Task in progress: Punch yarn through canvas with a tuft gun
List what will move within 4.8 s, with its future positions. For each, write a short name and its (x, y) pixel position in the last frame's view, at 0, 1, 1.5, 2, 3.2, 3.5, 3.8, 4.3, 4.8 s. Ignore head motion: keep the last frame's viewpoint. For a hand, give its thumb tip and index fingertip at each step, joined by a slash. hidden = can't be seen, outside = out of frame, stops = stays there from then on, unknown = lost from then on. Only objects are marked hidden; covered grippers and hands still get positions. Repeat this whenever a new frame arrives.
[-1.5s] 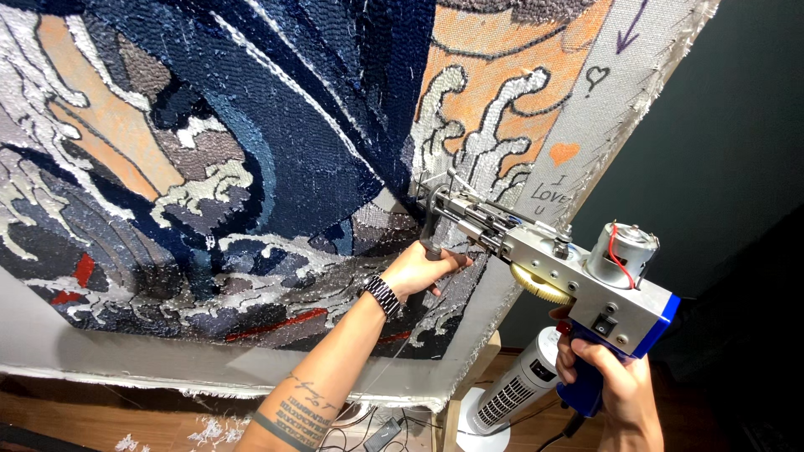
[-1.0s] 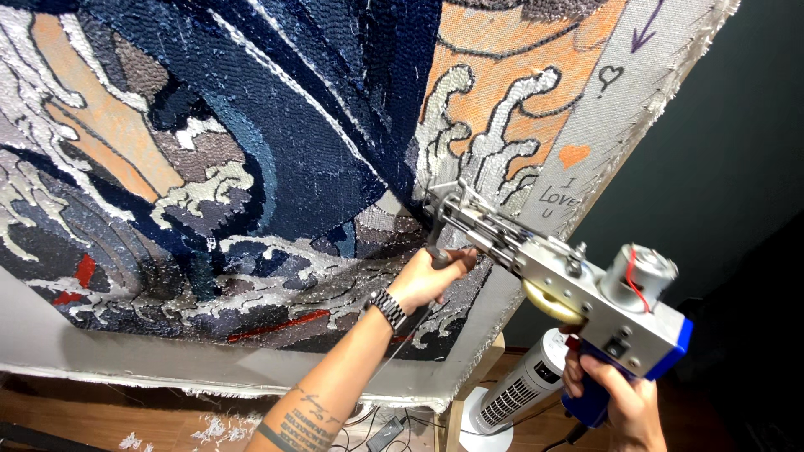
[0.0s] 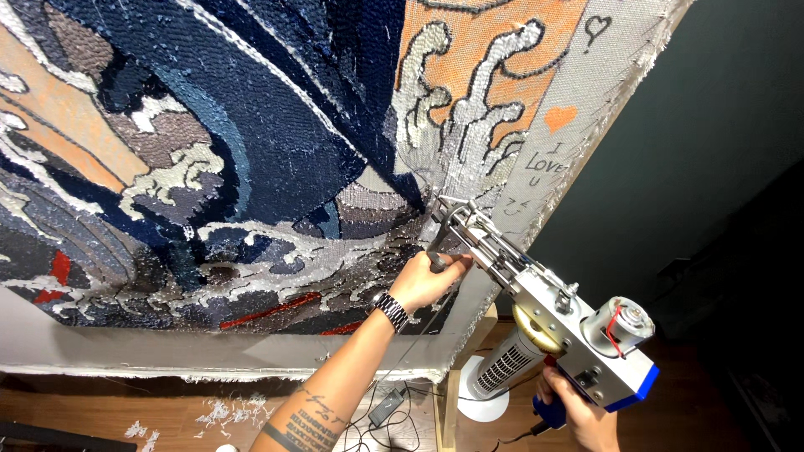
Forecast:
silver and blue tufting gun: (562, 324) (549, 302) (525, 292) (508, 303) (542, 287) (533, 281) (519, 291) (507, 293) (479, 295)
left hand: (471, 258)/(457, 285) (460, 243)/(441, 265) (451, 230)/(431, 250) (447, 234)/(443, 253) (436, 241)/(405, 259) (430, 239)/(410, 258) (426, 239)/(413, 257) (419, 236)/(406, 252) (411, 232)/(401, 243)
right hand: (547, 369)/(556, 375) (536, 351)/(538, 355) (517, 345)/(525, 348) (506, 370)/(526, 344) (541, 346)/(555, 330) (538, 346)/(554, 324) (527, 354)/(542, 319) (521, 359)/(542, 362) (502, 362)/(513, 311)

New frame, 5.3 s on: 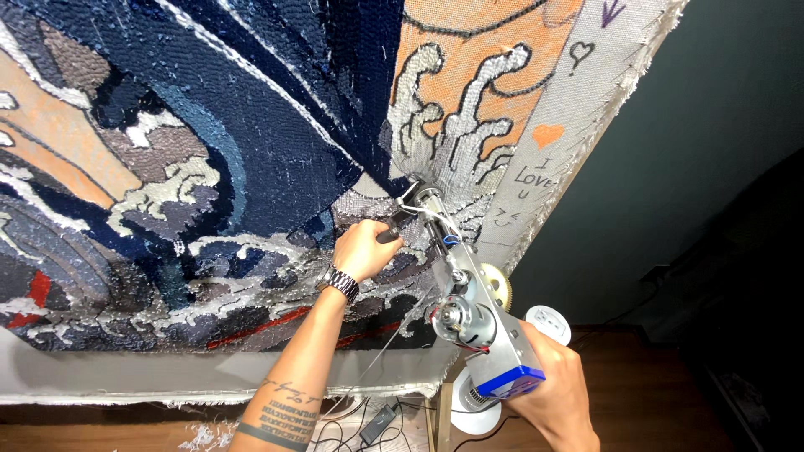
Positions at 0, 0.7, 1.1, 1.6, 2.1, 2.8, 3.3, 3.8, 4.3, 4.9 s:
silver and blue tufting gun: (475, 304) (490, 308) (475, 309) (517, 302) (568, 313) (596, 332) (596, 328) (590, 321) (576, 320) (572, 313)
left hand: (399, 238)/(387, 253) (407, 247)/(396, 263) (407, 243)/(395, 259) (433, 254)/(431, 257) (467, 285)/(469, 290) (478, 302)/(484, 304) (478, 300)/(477, 304) (478, 303)/(468, 307) (480, 298)/(459, 301) (477, 291)/(455, 294)
right hand: (500, 366)/(505, 325) (515, 373)/(516, 352) (494, 376)/(502, 343) (541, 387)/(549, 378) (562, 370)/(571, 389) (589, 392)/(585, 376) (595, 388)/(594, 371) (587, 383)/(588, 370) (582, 384)/(585, 361) (575, 380)/(573, 361)

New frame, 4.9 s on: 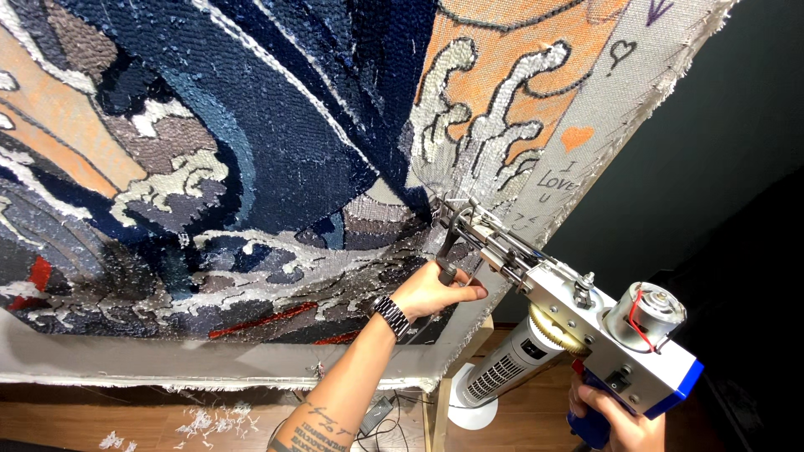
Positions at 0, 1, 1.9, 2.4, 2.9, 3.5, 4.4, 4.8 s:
silver and blue tufting gun: (584, 320) (556, 305) (543, 310) (561, 316) (606, 339) (610, 331) (619, 342) (611, 344)
left hand: (486, 294)/(464, 296) (474, 247)/(471, 250) (478, 269)/(472, 250) (482, 272)/(476, 254) (498, 302)/(499, 300) (428, 202)/(426, 192) (424, 197)/(425, 194) (449, 237)/(444, 223)
right hand: (583, 388)/(581, 368) (552, 363)/(555, 346) unknown

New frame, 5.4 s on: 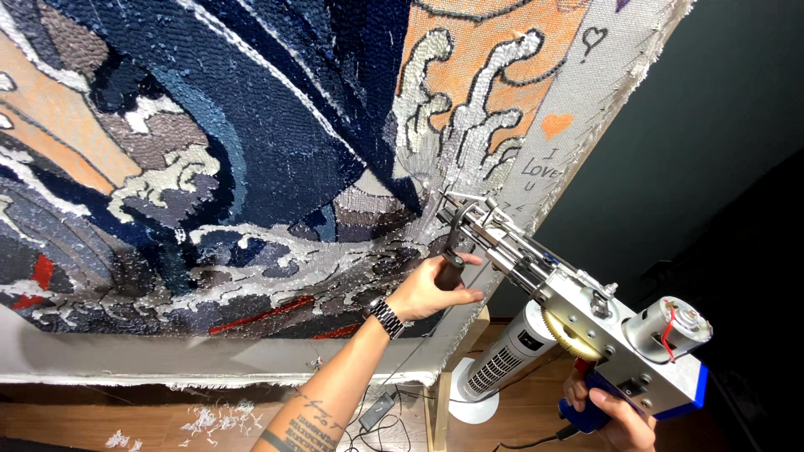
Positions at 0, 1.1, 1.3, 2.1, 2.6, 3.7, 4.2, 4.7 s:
silver and blue tufting gun: (597, 326) (583, 318) (577, 313) (547, 286) (543, 289) (569, 305) (558, 296) (556, 291)
left hand: (480, 297)/(478, 270) (468, 289)/(468, 271) (464, 280)/(476, 282) (436, 265)/(448, 258) (434, 269)/(448, 265) (464, 277)/(465, 264) (453, 264)/(448, 255) (454, 258)/(451, 251)
right hand: (599, 393)/(577, 367) (590, 385)/(573, 360) (588, 379)/(571, 352) (580, 356)/(558, 334) (543, 341)/(552, 346) (571, 361)/(576, 354) (560, 349)/(567, 338) (557, 342)/(560, 329)

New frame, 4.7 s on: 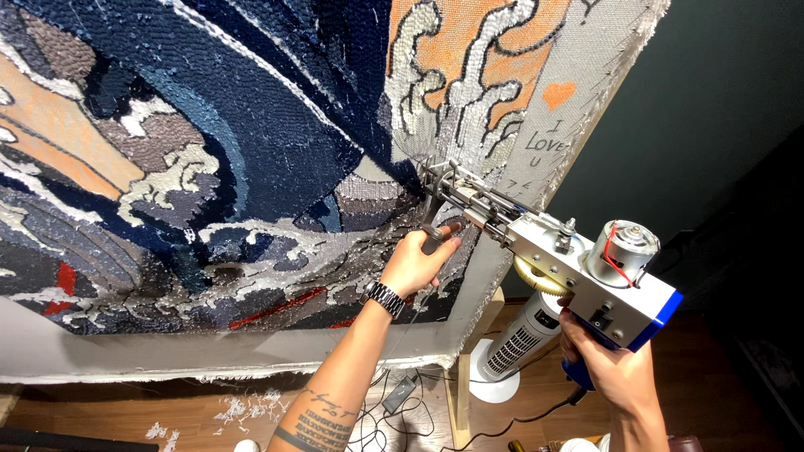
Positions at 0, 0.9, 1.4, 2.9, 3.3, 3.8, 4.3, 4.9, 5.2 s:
silver and blue tufting gun: (563, 266) (504, 289) (482, 292) (442, 290) (437, 286) (442, 287) (442, 276) (458, 286) (459, 287)
left hand: (457, 240)/(454, 233) (436, 226)/(446, 229) (429, 226)/(437, 220) (407, 208)/(388, 214) (407, 204)/(367, 215) (407, 205)/(381, 213) (405, 200)/(383, 207) (410, 204)/(389, 209) (411, 204)/(383, 212)
right hand: (565, 318)/(568, 305) (527, 343)/(537, 295) (513, 356)/(522, 307) (453, 372)/(476, 320) (446, 367)/(470, 317) (458, 372)/(474, 316) (454, 368)/(474, 296) (480, 364)/(498, 298) (488, 365)/(503, 305)

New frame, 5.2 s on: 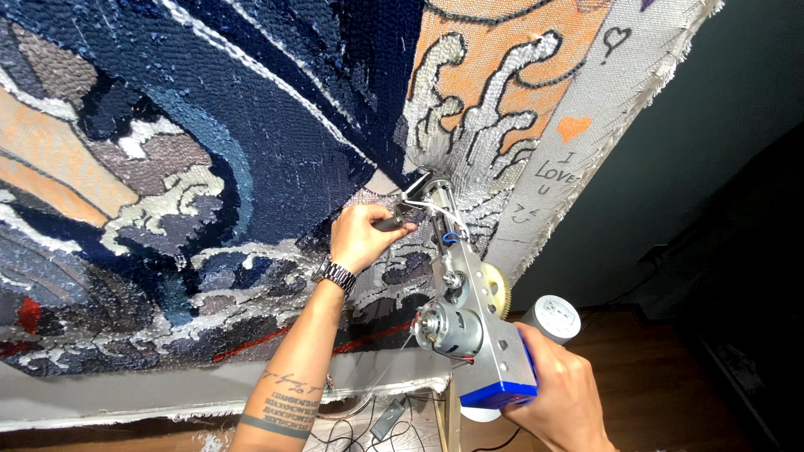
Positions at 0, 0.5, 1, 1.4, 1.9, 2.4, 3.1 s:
silver and blue tufting gun: (470, 310) (470, 308) (470, 306) (468, 305) (467, 304) (467, 306) (529, 315)
left hand: (417, 226)/(387, 234) (416, 225)/(393, 231) (416, 224)/(394, 229) (416, 224)/(392, 230) (416, 224)/(390, 231) (416, 225)/(387, 235) (460, 267)/(462, 264)
right hand: (503, 390)/(516, 327) (504, 385)/(515, 322) (502, 382)/(515, 324) (501, 383)/(515, 319) (499, 384)/(513, 322) (492, 383)/(512, 323) (556, 397)/(560, 367)

